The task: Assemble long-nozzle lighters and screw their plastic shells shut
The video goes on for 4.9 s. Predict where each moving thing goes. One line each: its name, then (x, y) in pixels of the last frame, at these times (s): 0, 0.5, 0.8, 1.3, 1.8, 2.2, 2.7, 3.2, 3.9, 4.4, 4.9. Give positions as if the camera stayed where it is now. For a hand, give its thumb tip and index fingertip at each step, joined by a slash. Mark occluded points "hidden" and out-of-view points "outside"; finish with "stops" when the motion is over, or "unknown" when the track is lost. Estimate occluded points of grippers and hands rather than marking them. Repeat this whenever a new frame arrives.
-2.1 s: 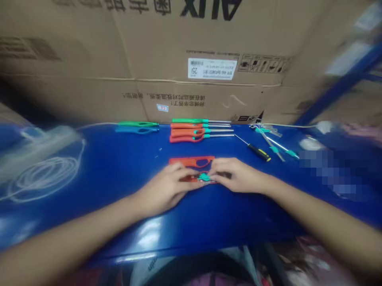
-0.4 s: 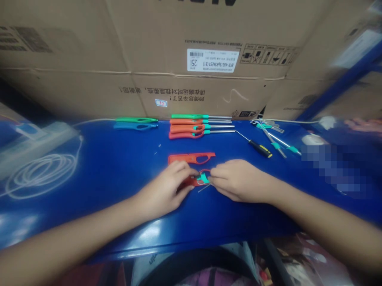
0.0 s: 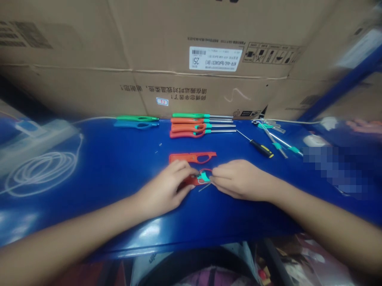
orange lighter body with metal nozzle: (199, 178) (200, 178) (202, 178) (203, 178) (202, 177) (203, 176) (206, 177) (205, 176) (205, 176) (207, 177) (208, 179)
left hand: (192, 184)/(200, 178) (192, 184)/(204, 173) (192, 183)/(207, 171) (192, 185)/(210, 173) (190, 187)/(207, 180) (191, 186)/(206, 178) (190, 187)/(208, 179) (190, 187)/(208, 181) (192, 186)/(207, 182) (192, 186)/(205, 183) (196, 191)/(209, 186)
right hand: (214, 184)/(219, 185) (214, 184)/(216, 185) (227, 171)/(223, 173) (223, 175)/(229, 178) (218, 180)/(215, 176) (217, 181)/(216, 182) (218, 181)/(217, 181) (218, 178)/(217, 179) (219, 181)/(215, 184) (272, 129)/(270, 122) (275, 131)/(275, 134)

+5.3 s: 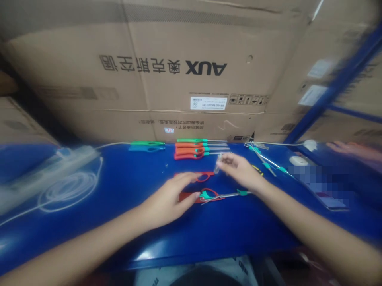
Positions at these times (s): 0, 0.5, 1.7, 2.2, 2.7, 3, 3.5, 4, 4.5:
clear lighter gas tank: (223, 161) (187, 181) (191, 188) (192, 189) (192, 187) stops
left hand: (198, 193)/(205, 176) (187, 186)/(195, 178) (190, 190)/(194, 190) (192, 193)/(195, 192) (191, 188)/(195, 187) stops
right hand: (216, 162)/(218, 163) (207, 199)/(201, 191) (201, 193)/(204, 194) (203, 192)/(197, 188) (201, 191)/(200, 190) (201, 190)/(196, 188) (201, 191)/(198, 182) (200, 188)/(202, 192) (200, 187)/(202, 190)

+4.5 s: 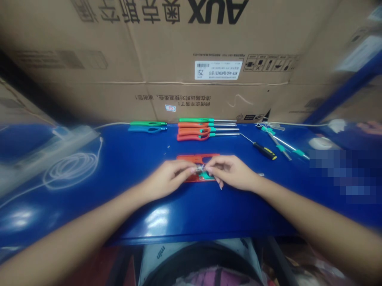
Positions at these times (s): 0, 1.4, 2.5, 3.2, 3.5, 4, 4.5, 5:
clear lighter gas tank: (198, 169) (198, 173) (195, 171) (200, 171) (199, 169) (199, 170) (195, 168) (191, 175)
left hand: (196, 170)/(201, 170) (198, 177)/(203, 179) (198, 173)/(203, 173) (200, 175)/(206, 172) (199, 174)/(204, 170) (200, 174)/(205, 173) (194, 171)/(195, 166) (189, 179)/(192, 177)
right hand: (204, 170)/(206, 173) (204, 174)/(206, 178) (204, 168)/(208, 171) (204, 169)/(209, 173) (204, 167)/(206, 172) (204, 169)/(208, 173) (205, 167)/(207, 170) (212, 166)/(207, 167)

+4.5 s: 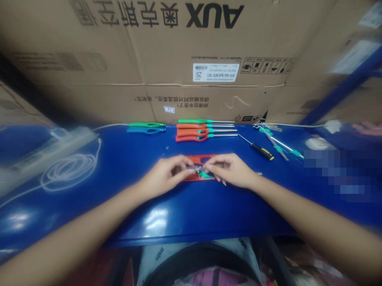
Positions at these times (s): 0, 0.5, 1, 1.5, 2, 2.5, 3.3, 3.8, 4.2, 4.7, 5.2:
clear lighter gas tank: (194, 168) (189, 176) (189, 176) (190, 176) (189, 175) (189, 175) (189, 175) (190, 174) stops
left hand: (192, 172)/(194, 167) (188, 179)/(191, 178) (188, 180)/(190, 180) (188, 179)/(189, 179) (188, 178)/(190, 178) (187, 178)/(190, 178) (187, 179)/(189, 179) (187, 179)/(189, 179) (188, 179)/(189, 178) (188, 179)/(190, 179) (191, 181)/(199, 176)
right hand: (204, 167)/(205, 171) (210, 167)/(205, 168) (209, 192)/(195, 179) (208, 193)/(195, 178) (207, 192)/(195, 175) (211, 178)/(203, 176) (208, 174)/(209, 175) (210, 175)/(209, 177) (212, 173)/(213, 175) (215, 178)/(216, 176) (215, 174)/(215, 175)

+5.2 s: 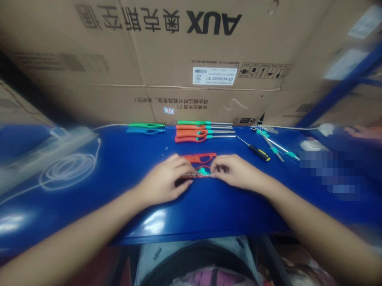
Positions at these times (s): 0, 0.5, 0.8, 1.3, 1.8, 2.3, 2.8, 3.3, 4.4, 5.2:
orange lighter shell cover: (195, 158) (195, 158) (195, 158) (196, 155) (195, 172) (194, 174) (195, 173) (196, 170) (195, 175) (195, 166)
left hand: (190, 181)/(197, 176) (194, 183)/(207, 179) (193, 180)/(208, 178) (186, 166)/(196, 154) (186, 179)/(193, 172) (186, 181)/(192, 173) (189, 181)/(193, 173) (192, 178)/(196, 171) (191, 183)/(195, 178) (188, 175)/(190, 171)
right hand: (213, 174)/(213, 176) (215, 173)/(213, 177) (216, 162)/(207, 161) (212, 154)/(215, 154) (208, 178)/(204, 168) (208, 177)/(204, 169) (209, 176)/(205, 172) (209, 174)/(211, 173) (208, 178)/(206, 177) (214, 171)/(211, 168)

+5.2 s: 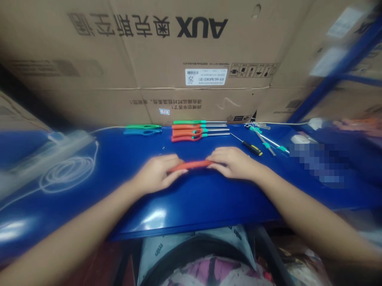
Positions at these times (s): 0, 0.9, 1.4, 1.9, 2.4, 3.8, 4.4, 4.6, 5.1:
orange lighter body with metal nozzle: (196, 165) (196, 157) (192, 166) (196, 160) (198, 163) (201, 163) (202, 167) (201, 169) (197, 171)
orange lighter shell cover: (191, 164) (190, 157) (187, 166) (191, 159) (192, 163) (194, 162) (196, 167) (195, 168) (193, 171)
black and yellow screwdriver: (250, 147) (250, 147) (250, 147) (250, 147) (250, 147) (247, 144) (222, 137) (194, 150) (175, 152)
left hand: (185, 172)/(186, 169) (182, 165)/(183, 159) (184, 173)/(183, 172) (184, 163)/(185, 163) (184, 170)/(185, 162) (182, 168)/(186, 160) (187, 175)/(192, 164) (189, 177)/(192, 165) (190, 180)/(193, 167)
right hand: (209, 167)/(206, 165) (217, 155)/(215, 154) (210, 166)/(209, 165) (210, 159)/(208, 159) (215, 162)/(216, 159) (249, 150)/(251, 147) (221, 136)/(220, 135) (199, 153)/(197, 147) (183, 155)/(183, 148)

